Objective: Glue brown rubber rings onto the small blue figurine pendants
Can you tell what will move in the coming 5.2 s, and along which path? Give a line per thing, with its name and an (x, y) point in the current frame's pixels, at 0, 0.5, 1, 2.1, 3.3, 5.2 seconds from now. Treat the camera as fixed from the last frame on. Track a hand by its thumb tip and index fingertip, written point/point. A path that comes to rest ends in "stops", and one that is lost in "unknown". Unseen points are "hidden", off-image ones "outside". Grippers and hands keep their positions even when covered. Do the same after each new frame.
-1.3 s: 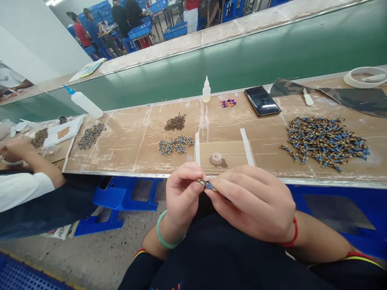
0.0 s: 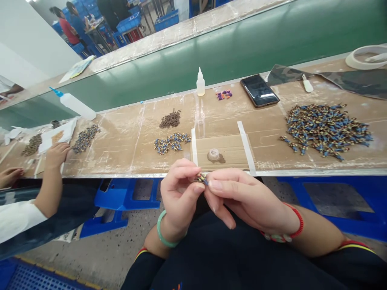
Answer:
small blue and gold figurine pendant: (203, 180) (219, 165) (284, 152) hidden (216, 165) (251, 143)
small brown rubber ring: (197, 178) hidden hidden hidden (209, 165) hidden
left hand: (203, 186)/(204, 174) (200, 177)/(198, 159) (173, 160)/(164, 162) (161, 161)/(159, 160) (208, 154)/(208, 169) (234, 161)/(222, 169)
right hand: (202, 186)/(215, 212) (230, 167)/(227, 189) (285, 146)/(275, 151) (275, 159)/(276, 164) (218, 163)/(212, 164) (244, 145)/(250, 140)

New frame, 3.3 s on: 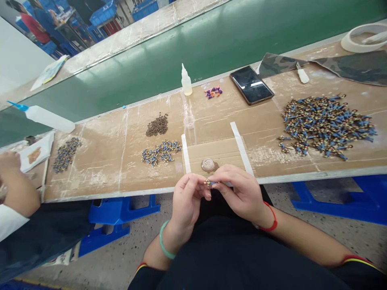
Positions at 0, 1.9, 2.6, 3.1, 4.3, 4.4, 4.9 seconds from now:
small blue and gold figurine pendant: (210, 184) (248, 156) (270, 159) (251, 156) (228, 158) stops
left hand: (200, 174)/(202, 186) (231, 188)/(218, 190) (260, 209)/(250, 204) (249, 200)/(243, 201) (232, 200)/(232, 206) stops
right hand: (213, 180)/(205, 184) (240, 158)/(247, 153) (267, 163)/(275, 152) (247, 161)/(249, 154) (229, 161)/(224, 159) stops

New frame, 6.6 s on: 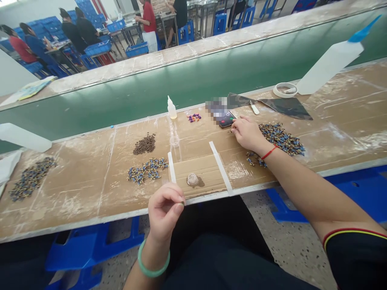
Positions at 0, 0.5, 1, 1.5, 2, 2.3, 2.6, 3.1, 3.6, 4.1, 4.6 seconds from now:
small blue and gold figurine pendant: (232, 131) (236, 128) (230, 145) (215, 181) (200, 202) (200, 197) (199, 180) (201, 183) (197, 177) (188, 172) (185, 171)
small brown rubber ring: (183, 204) (181, 203) (185, 202) (192, 199) (188, 202) (188, 201) hidden hidden hidden hidden hidden
left hand: (183, 204)/(182, 206) (181, 203)/(181, 206) (186, 202)/(185, 206) (193, 198)/(191, 202) (189, 203)/(189, 208) (189, 203)/(190, 207) (213, 218)/(207, 218) (213, 216)/(210, 217) (209, 208)/(206, 210) (193, 203)/(193, 206) (198, 203)/(197, 206)
right hand: (231, 130)/(229, 131) (235, 127)/(233, 130) (231, 145)/(229, 146) (215, 180)/(212, 182) (203, 201)/(190, 201) (201, 196)/(192, 195) (198, 181)/(192, 179) (198, 186)/(194, 184) (197, 176)/(193, 176) (187, 172)/(183, 171) (187, 170)/(183, 171)

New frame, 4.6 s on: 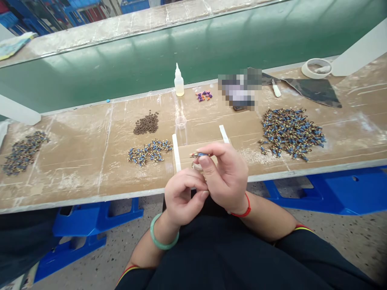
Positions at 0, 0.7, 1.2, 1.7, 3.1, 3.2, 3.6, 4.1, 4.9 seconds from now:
small blue and gold figurine pendant: (199, 155) (207, 153) (203, 153) (201, 164) (209, 163) (207, 165) (201, 165) stops
small brown rubber ring: hidden hidden hidden (189, 184) (177, 175) (177, 176) stops
left hand: (211, 192)/(209, 194) (211, 188)/(212, 193) (213, 191)/(207, 193) (190, 184)/(187, 188) (176, 176)/(177, 177) (176, 176)/(176, 177) (176, 178)/(177, 180) stops
right hand: (201, 155)/(196, 155) (207, 154)/(201, 153) (203, 153)/(198, 151) (201, 164)/(193, 163) (215, 161)/(206, 164) (214, 162)/(203, 164) (211, 162)/(198, 163) stops

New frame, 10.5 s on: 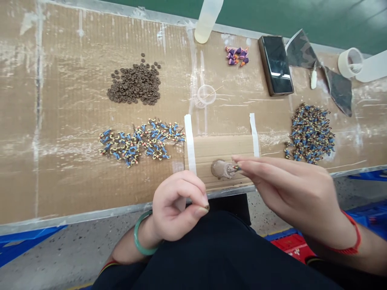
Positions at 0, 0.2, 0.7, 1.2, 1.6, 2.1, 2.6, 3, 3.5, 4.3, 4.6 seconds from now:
small blue and gold figurine pendant: (236, 168) (269, 169) (350, 264) hidden (280, 197) (242, 177) (325, 215) (366, 272) (350, 266) (251, 181) (341, 255)
small brown rubber ring: (207, 207) (208, 204) (295, 256) outside (257, 242) (223, 212) (244, 225) (317, 261) (311, 256) (218, 212) (264, 238)
left hand: (211, 213)/(204, 211) (212, 206)/(204, 207) (310, 266)/(282, 258) unknown
right hand: (248, 166)/(240, 173) (266, 168)/(261, 173) unknown

